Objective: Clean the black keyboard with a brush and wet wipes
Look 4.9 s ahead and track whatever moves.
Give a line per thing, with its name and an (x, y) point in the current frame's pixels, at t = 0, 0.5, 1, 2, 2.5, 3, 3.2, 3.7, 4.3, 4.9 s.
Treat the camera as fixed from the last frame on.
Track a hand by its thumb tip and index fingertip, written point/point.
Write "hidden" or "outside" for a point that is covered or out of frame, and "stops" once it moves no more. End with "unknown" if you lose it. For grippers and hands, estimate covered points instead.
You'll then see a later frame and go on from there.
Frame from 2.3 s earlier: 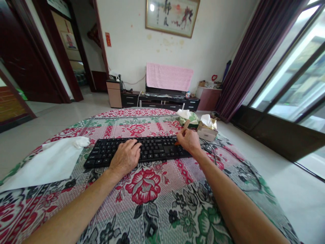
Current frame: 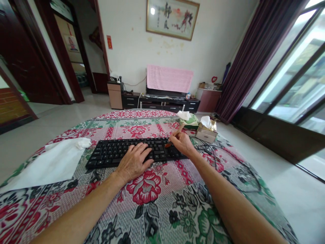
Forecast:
small wooden-handled brush: (175, 136) (180, 139) (192, 137) (199, 136) (193, 138) (200, 142) (192, 148) (192, 147) (197, 147) (188, 146)
right hand: (173, 135)/(172, 141) (178, 136)/(177, 143) (190, 135)/(189, 140) (193, 136)/(192, 141) (189, 138)/(188, 143) (197, 141)/(195, 145) (191, 146)/(189, 149) (192, 144)/(191, 149) (193, 145)/(192, 148) (184, 147)/(181, 150)

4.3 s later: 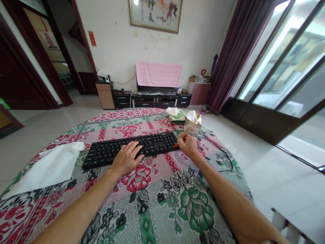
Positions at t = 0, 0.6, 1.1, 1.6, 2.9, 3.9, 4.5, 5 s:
small wooden-handled brush: (182, 139) (173, 139) (167, 140) (154, 136) (158, 132) (155, 129) (174, 127) (176, 128)
right hand: (178, 137)/(177, 141) (169, 141)/(167, 144) (163, 142)/(161, 145) (152, 134)/(153, 141) (156, 132)/(155, 134) (151, 130)/(150, 130) (172, 126)/(170, 128) (172, 125)/(171, 128)

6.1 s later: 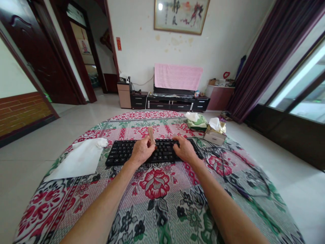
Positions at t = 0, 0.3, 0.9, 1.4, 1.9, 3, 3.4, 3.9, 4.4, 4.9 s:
small wooden-handled brush: (152, 138) (155, 141) (154, 140) (159, 137) (162, 135) (160, 136) (159, 135) (150, 133) (143, 130) (142, 130)
left hand: (154, 144)/(154, 143) (155, 147)/(156, 147) (156, 147)/(157, 146) (161, 142)/(162, 142) (163, 140)/(165, 140) (160, 139)/(161, 139) (161, 136)/(162, 137) (152, 133)/(151, 136) (146, 132)/(145, 135) (145, 131)/(144, 134)
right hand: (175, 144)/(172, 139) (176, 148)/(173, 146) (175, 149)/(171, 146) (175, 150)/(170, 147) (177, 149)/(172, 144) (177, 149)/(173, 147) (177, 149)/(173, 146) (177, 149)/(173, 146) (165, 151)/(164, 146) (164, 152)/(163, 147)

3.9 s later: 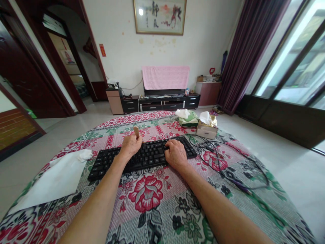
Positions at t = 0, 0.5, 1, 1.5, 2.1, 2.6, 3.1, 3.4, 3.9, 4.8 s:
small wooden-handled brush: (138, 136) (131, 134) (129, 134) (126, 134) (116, 139) (104, 140) (114, 136) (110, 138) (97, 139) (95, 139)
left hand: (141, 136)/(140, 140) (134, 136)/(133, 139) (132, 135)/(132, 138) (129, 136)/(129, 140) (118, 140)/(118, 144) (106, 141)/(107, 144) (117, 135)/(118, 137) (114, 137)/(115, 139) (102, 139)/(101, 140) (99, 140)/(99, 139)
right hand: (168, 150)/(165, 147) (156, 153)/(154, 148) stops

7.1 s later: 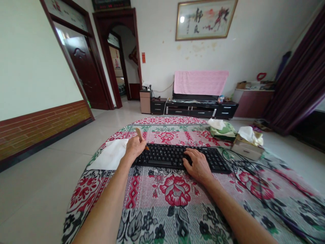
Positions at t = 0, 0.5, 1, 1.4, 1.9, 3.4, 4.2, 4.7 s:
small wooden-handled brush: (142, 140) (153, 142) (147, 142) (144, 140) (153, 143) (149, 146) (148, 147) (146, 148)
left hand: (142, 139)/(141, 142) (154, 141)/(153, 145) (147, 142)/(146, 144) (144, 140)/(143, 143) (154, 142)/(153, 146) (150, 146)/(149, 149) unknown
right hand: (184, 158)/(184, 154) (184, 158)/(184, 154) (184, 158)/(184, 154) (184, 158)/(183, 154) (179, 162)/(177, 156) (177, 165)/(174, 158) stops

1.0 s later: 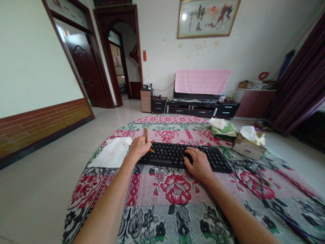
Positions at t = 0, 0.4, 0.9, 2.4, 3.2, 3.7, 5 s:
small wooden-handled brush: (147, 140) (145, 138) (154, 141) (150, 144) (148, 146) (147, 147) (162, 147)
left hand: (147, 140)/(147, 143) (145, 138)/(144, 142) (155, 140)/(153, 145) (150, 144)/(150, 148) unknown
right hand: (185, 157)/(185, 153) (185, 157)/(184, 153) (180, 161)/(177, 154) (178, 164)/(175, 157) (178, 164)/(175, 157) (178, 163)/(175, 157) (191, 157)/(187, 154)

